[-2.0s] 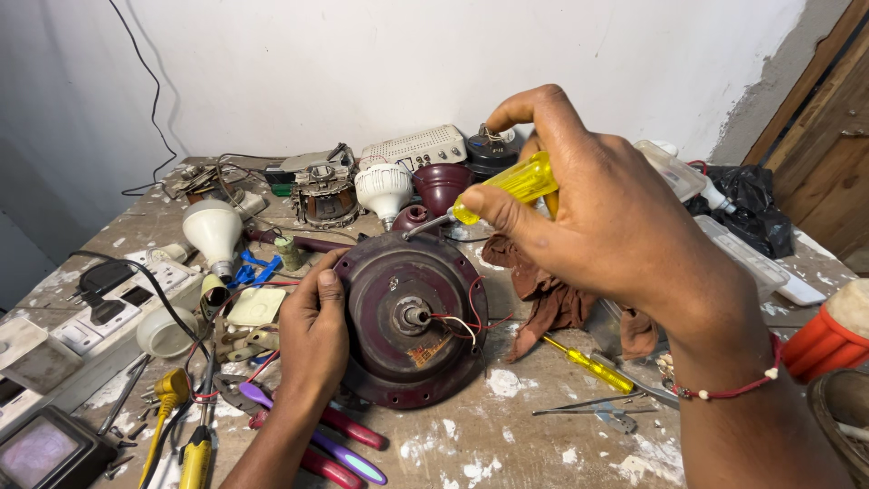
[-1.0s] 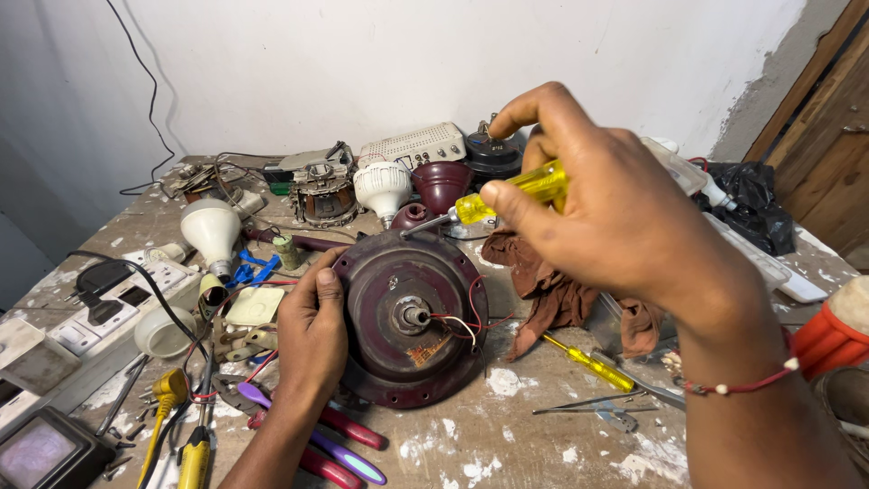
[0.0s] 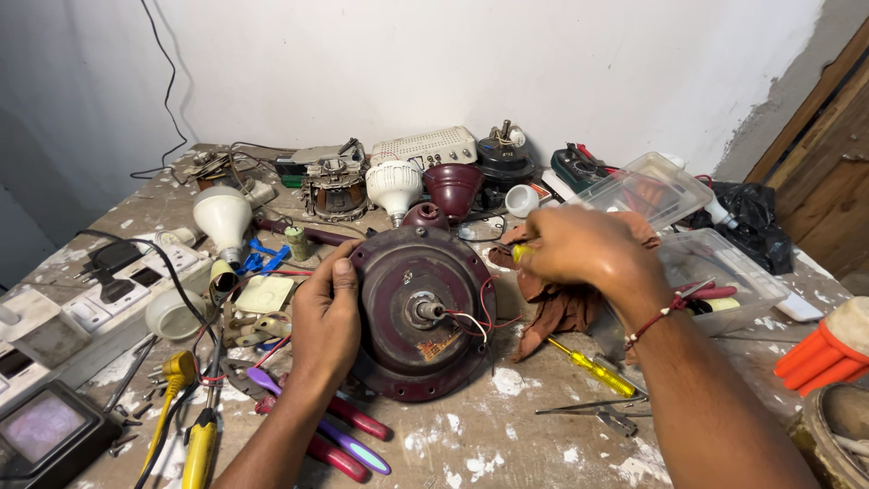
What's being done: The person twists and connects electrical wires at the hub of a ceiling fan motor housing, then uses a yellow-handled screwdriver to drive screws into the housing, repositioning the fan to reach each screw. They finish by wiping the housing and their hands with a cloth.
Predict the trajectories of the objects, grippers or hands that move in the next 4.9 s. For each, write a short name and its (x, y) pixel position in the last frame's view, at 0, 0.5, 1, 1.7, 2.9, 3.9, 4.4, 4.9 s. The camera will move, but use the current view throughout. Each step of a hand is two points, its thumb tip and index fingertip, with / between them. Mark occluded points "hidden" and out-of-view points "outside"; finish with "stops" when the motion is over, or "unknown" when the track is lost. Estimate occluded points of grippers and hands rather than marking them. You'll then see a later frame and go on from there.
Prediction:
thick yellow-handled screwdriver: (520, 253) (513, 306) (512, 315) stops
small metal screw: (421, 232) (421, 232) hidden hidden (441, 232) (441, 228) (508, 199) (497, 254)
left hand: (345, 259)/(356, 245) (355, 257)/(363, 241) (360, 256)/(370, 237) (342, 261)/(359, 245) (363, 257)/(376, 237) (363, 255)/(375, 237) (362, 255)/(375, 238) (357, 257)/(369, 246)
right hand: (530, 272)/(543, 256) (498, 257)/(511, 244) (441, 233)/(452, 219) (428, 240)/(435, 225) (447, 238)/(454, 219) (452, 234)/(450, 216) (494, 215)/(493, 199) (508, 231)/(507, 233)

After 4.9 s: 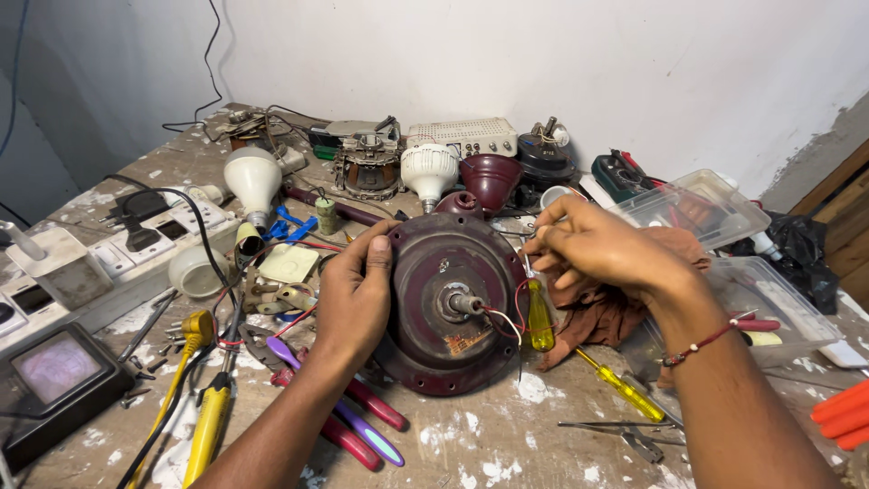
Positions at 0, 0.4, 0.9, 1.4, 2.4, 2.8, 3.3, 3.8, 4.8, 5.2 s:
maroon ceiling fan motor housing: (449, 303) (455, 327) (460, 331) (460, 332) (446, 322) stops
small metal screw: (527, 254) (528, 268) (526, 268) (524, 264) (517, 251) (581, 273) (596, 284) (582, 317) (578, 278) (585, 307)
rust-brown cloth: (611, 292) (611, 292) (611, 292) (611, 292) (611, 292) (611, 292) (611, 292) (611, 292) (616, 277) (618, 260)
left hand: (384, 238)/(396, 228) (398, 247)/(419, 246) (409, 248)/(426, 254) (412, 253)/(410, 256) (398, 251)/(388, 233) (443, 275)/(437, 245) (583, 305)/(598, 272) (568, 329)/(575, 304) (570, 296)/(565, 271) (582, 315)/(580, 290)
right hand: (541, 232)/(538, 234) (533, 267)/(527, 269) (531, 262)/(529, 268) (523, 269)/(520, 275) (529, 250)/(516, 242) (593, 273)/(581, 260) (601, 290)/(590, 278) (661, 288)/(646, 269) (676, 270)/(688, 274) (625, 312)/(617, 297)

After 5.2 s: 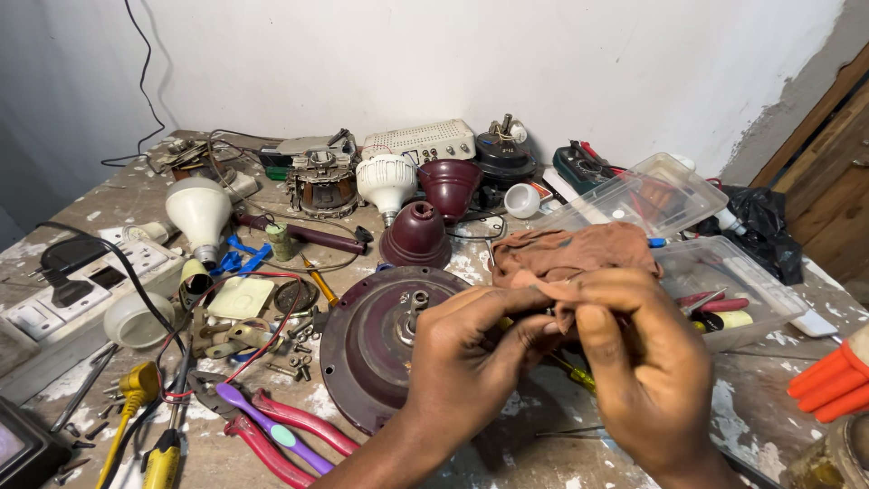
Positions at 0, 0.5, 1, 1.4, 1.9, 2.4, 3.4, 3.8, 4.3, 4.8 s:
small metal screw: (550, 314) (532, 317) (515, 321) (527, 319) (548, 314) (555, 320) (554, 312) (559, 319) stops
rust-brown cloth: (573, 265) (606, 260) (621, 262) (603, 266) (579, 269) (574, 272) stops
left hand: (548, 322)/(543, 296) (501, 316)/(503, 295) (509, 330)/(508, 311) (514, 325)/(520, 305) (537, 321)/(542, 302) (543, 324)/(552, 309) (544, 316)/(543, 299) (544, 329)/(546, 313) (548, 335)/(547, 322) (548, 332)/(550, 312)
right hand: (590, 314)/(582, 299) (537, 315)/(555, 300) (534, 312)/(543, 296) (541, 309)/(550, 297) (564, 320)/(573, 310) (584, 311)/(565, 318) (598, 304)/(572, 295) (583, 323)/(567, 304) (580, 308)/(569, 304) (586, 305)/(573, 296)

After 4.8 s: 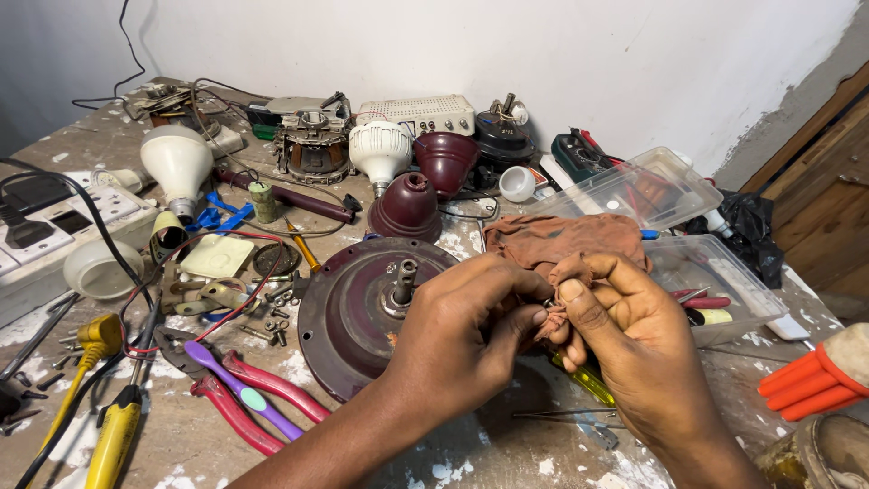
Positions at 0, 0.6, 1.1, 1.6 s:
small metal screw: (549, 304) (543, 284) (514, 292) (510, 300)
left hand: (534, 313)/(538, 293) (532, 300)/(518, 285) (512, 301)/(502, 294) (511, 305)/(493, 301)
right hand: (573, 290)/(560, 281) (583, 294)/(575, 273) (540, 292)/(523, 293) (529, 293)/(510, 309)

